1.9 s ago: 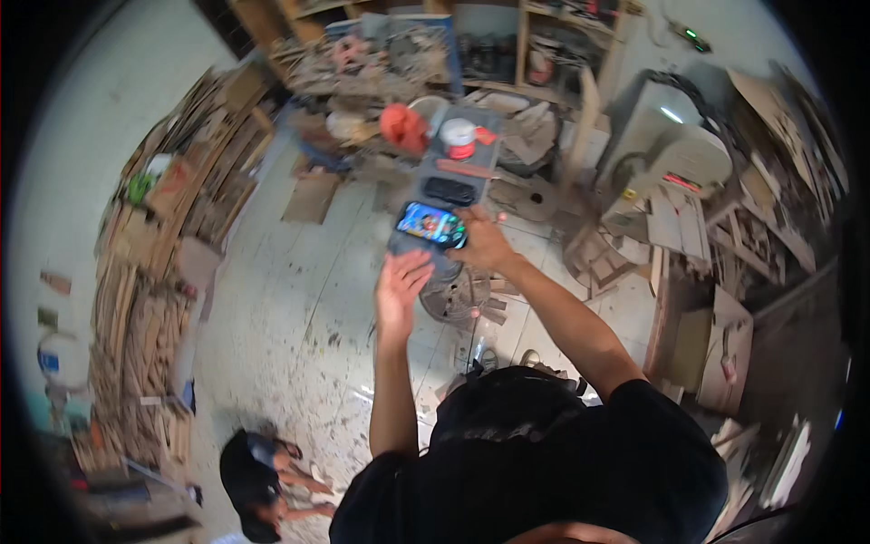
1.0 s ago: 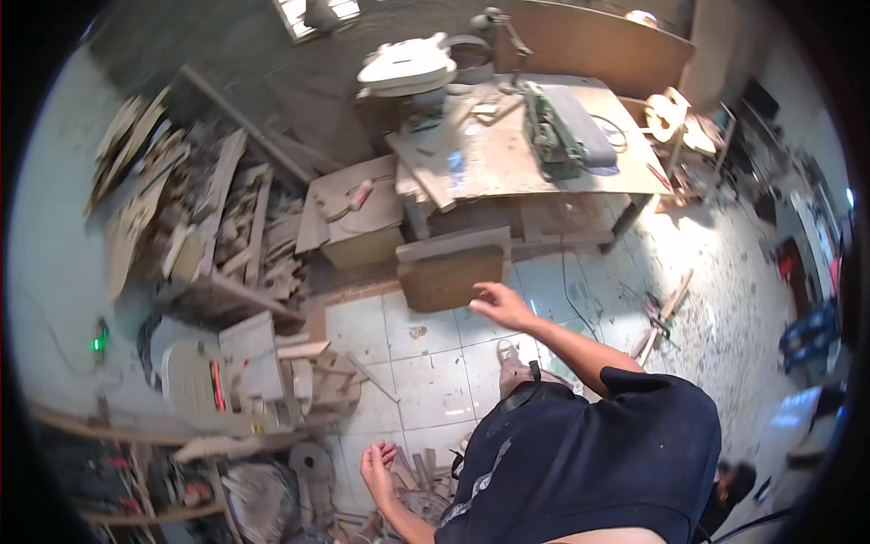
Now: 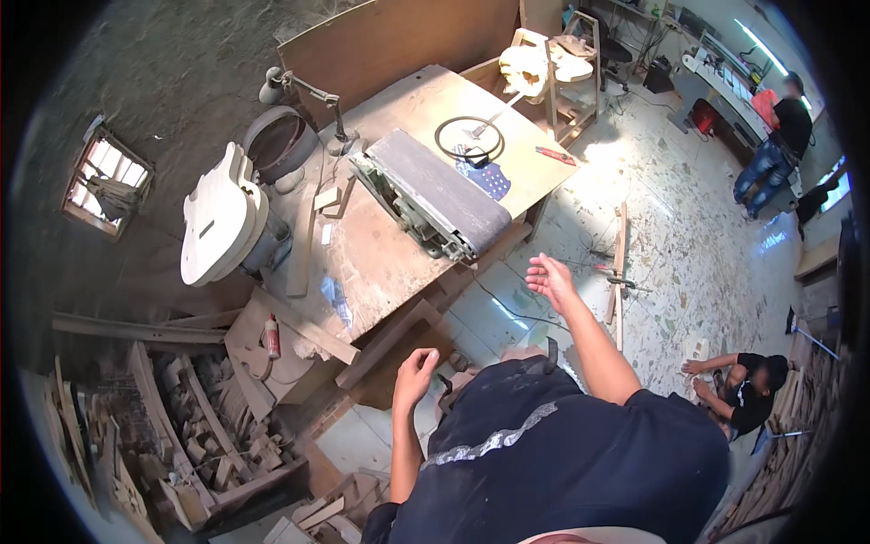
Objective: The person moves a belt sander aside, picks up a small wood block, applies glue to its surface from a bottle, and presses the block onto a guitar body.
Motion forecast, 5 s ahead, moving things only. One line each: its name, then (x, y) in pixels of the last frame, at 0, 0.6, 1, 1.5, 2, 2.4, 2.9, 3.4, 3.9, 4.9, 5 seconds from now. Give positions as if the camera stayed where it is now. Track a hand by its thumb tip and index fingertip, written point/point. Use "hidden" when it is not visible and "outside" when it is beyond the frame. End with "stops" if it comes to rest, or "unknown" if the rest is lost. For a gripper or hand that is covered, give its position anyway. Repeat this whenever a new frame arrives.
black rubber belt loop: (469, 139) (469, 139) (469, 139) (455, 134) (417, 129) (392, 127) (383, 118) stops
small black box with pale top: (477, 159) (477, 159) (469, 150) (458, 139) (382, 84) (398, 139) (387, 128) stops
long metal caliper: (498, 114) (498, 114) (498, 114) (498, 114) (498, 114) (498, 114) (498, 114) (489, 122) (400, 160) (379, 170) (379, 170)
left hand: (435, 353)/(434, 352) (422, 357)/(419, 366) (456, 360)/(458, 371) (471, 387)/(477, 394) (483, 400)/(488, 405) (554, 378)/(561, 386) (529, 382)/(534, 385) (514, 382)/(519, 387) (540, 379)/(546, 384) (483, 395)/(485, 402) (479, 394)/(479, 401)
right hand: (542, 253)/(531, 261) (491, 192)/(500, 174) (469, 183)/(470, 155) (458, 152)/(457, 133) (384, 96)/(379, 79) (398, 151)/(393, 137) (500, 120)/(481, 111) (502, 117)/(499, 119) (407, 155)/(401, 158) (564, 174)/(565, 163) (564, 179)/(564, 167)

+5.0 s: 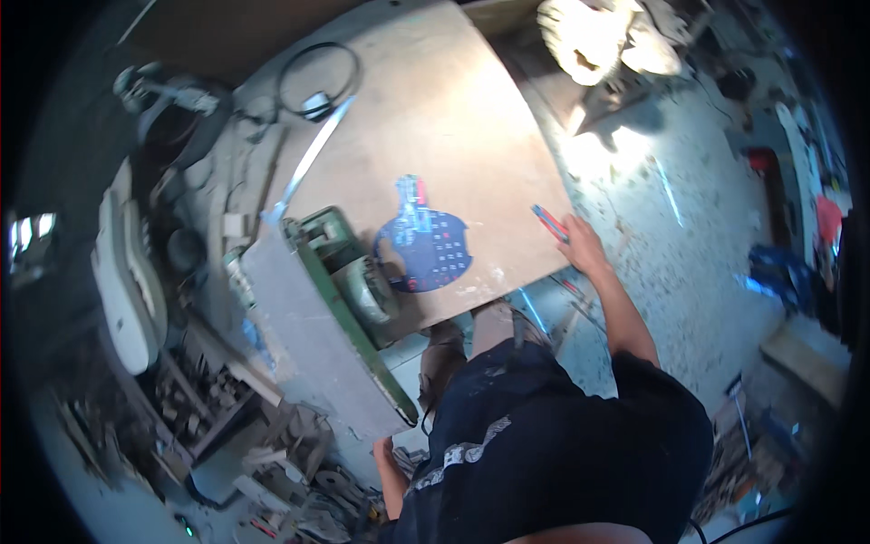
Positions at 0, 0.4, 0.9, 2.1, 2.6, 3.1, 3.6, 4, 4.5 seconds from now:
red utility knife: (551, 224) (394, 168) (273, 189) (283, 176) stops
blue printed pickguard template: (423, 246) (423, 246) (423, 246) (449, 242) (464, 228) (528, 153) (363, 210) (274, 218) (235, 211)
green belt sander: (326, 326) (326, 326) (326, 326) (350, 348) (351, 359) (342, 382) stops
left hand: (389, 426)/(391, 425) (403, 408)/(399, 401) (370, 449)/(388, 434) (320, 413)/(322, 392) (325, 410)/(329, 394) (288, 353)/(277, 356) (289, 332)/(275, 341) (283, 337)/(273, 339) (279, 335)/(270, 337)
right hand: (557, 244)/(565, 226) (411, 183)/(415, 170) (249, 193)/(264, 195) (447, 237)/(471, 189) (472, 215)/(479, 183) (573, 156)/(569, 148) (413, 261)/(400, 215) (254, 256)/(255, 239) (272, 295)/(276, 266)

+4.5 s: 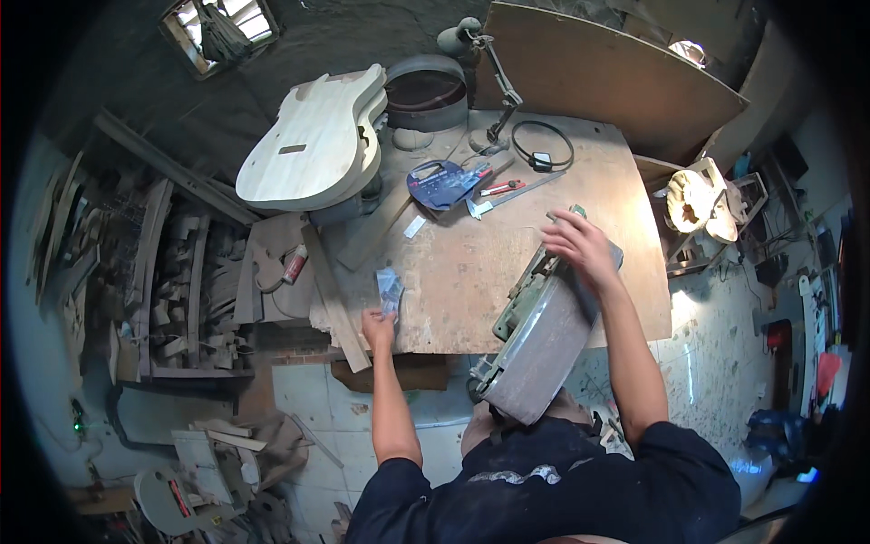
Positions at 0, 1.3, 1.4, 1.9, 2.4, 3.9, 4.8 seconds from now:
green belt sander: (549, 326) (556, 313) (555, 313) (626, 298) (676, 278) (673, 269) (673, 269)
left hand: (392, 312)/(378, 310) (457, 370)/(468, 360) (456, 369)/(469, 357) (553, 350)/(559, 341) (665, 339)/(656, 340) (496, 524)/(503, 523) (445, 536)/(444, 536)
right hand: (563, 221)/(554, 214) (596, 247)/(593, 250) (593, 246)/(589, 250) (644, 237)/(640, 241) (674, 206)/(664, 205) (516, 409)/(518, 394) (436, 350)/(436, 336)

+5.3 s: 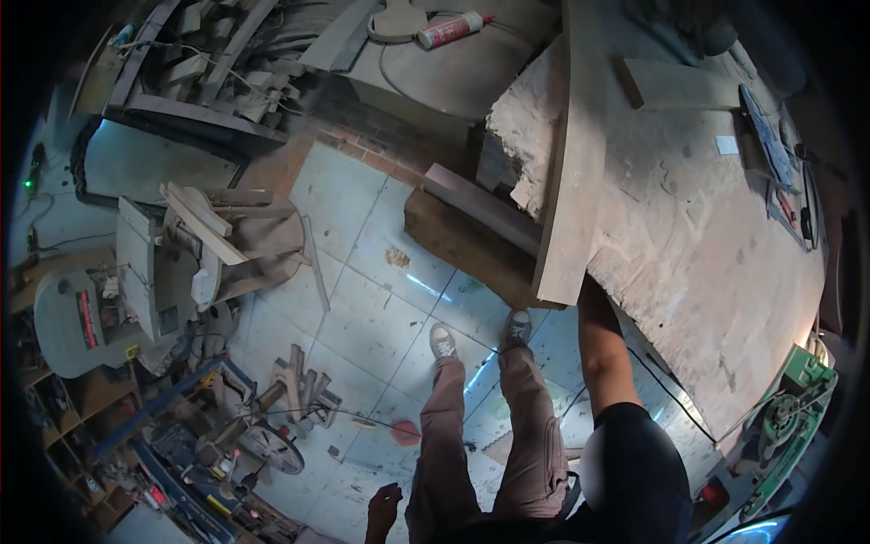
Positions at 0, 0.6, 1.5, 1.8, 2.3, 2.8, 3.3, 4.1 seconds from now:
wide pale wooden board: (496, 220) (564, 272) outside (727, 469) (709, 366) (717, 357) stops
left hand: (397, 490)/(394, 485) (401, 482)/(401, 476) (575, 452)/(575, 445) (644, 372)/(643, 377) (710, 237)/(669, 210) (662, 309)/(651, 281) (362, 405)/(365, 398) (350, 506)/(353, 505)
right hand: (538, 258)/(546, 241) (588, 321)/(594, 307) outside outside/(720, 535) (710, 438)/(709, 420) (709, 394)/(695, 393) (766, 424)/(757, 428) (517, 267)/(535, 241)

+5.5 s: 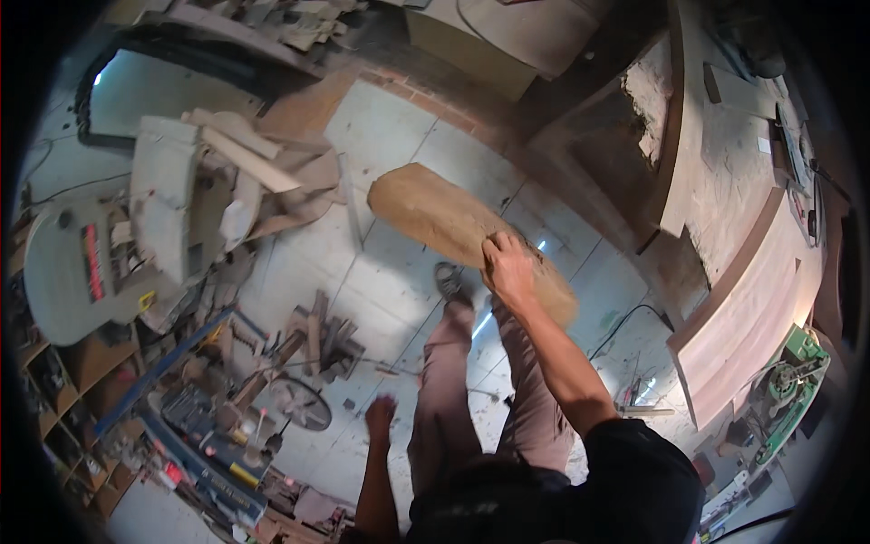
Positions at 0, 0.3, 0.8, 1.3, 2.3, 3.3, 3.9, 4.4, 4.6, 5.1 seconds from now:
brown foam pad: (469, 238) (378, 370) (337, 425) outside (743, 336) (743, 335) (748, 346) (745, 335) stops
left hand: (384, 400)/(394, 397) (375, 322)/(404, 295) (309, 343)/(367, 292) (526, 437)/(595, 281) (731, 288)/(716, 258) (715, 296)/(731, 271) (719, 296)/(734, 270) (725, 270)/(725, 245) (800, 144)/(769, 131) unknown
right hand: (490, 266)/(490, 255) (456, 417)/(449, 408) (419, 505)/(418, 501) outside (761, 376)/(753, 363) (743, 359)/(754, 348) (770, 350)/(776, 347) (766, 357)/(770, 352) (739, 385)/(741, 376) (730, 421)/(731, 415)

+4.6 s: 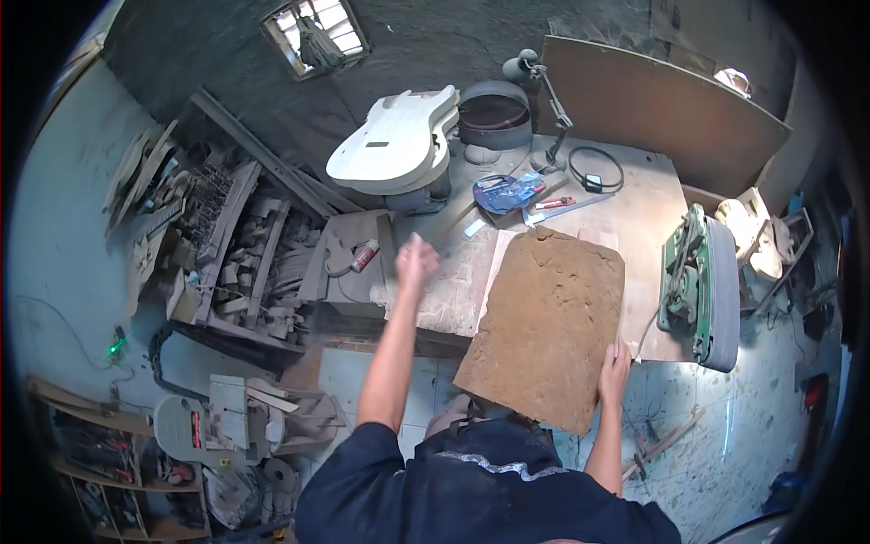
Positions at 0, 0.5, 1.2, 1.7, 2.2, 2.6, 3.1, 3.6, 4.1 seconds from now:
pale wooden guitar body: (391, 140) (391, 141) (389, 137) (391, 104) (574, 333) (557, 331) stops
left hand: (421, 236)/(427, 243) (367, 167)/(378, 179) (366, 154)/(369, 160) (367, 151)/(360, 138) (526, 403)/(551, 401) (535, 402)/(561, 397) (544, 405)/(571, 399) (531, 344)/(531, 312) (517, 318)/(513, 299)
right hand: (613, 346)/(623, 337) (626, 371)/(636, 366) (601, 361)/(601, 355) (594, 290)/(561, 273) (626, 363)/(598, 330) (609, 321)/(585, 321) (614, 329)/(609, 324) (578, 348)/(599, 323) (600, 362)/(608, 361)

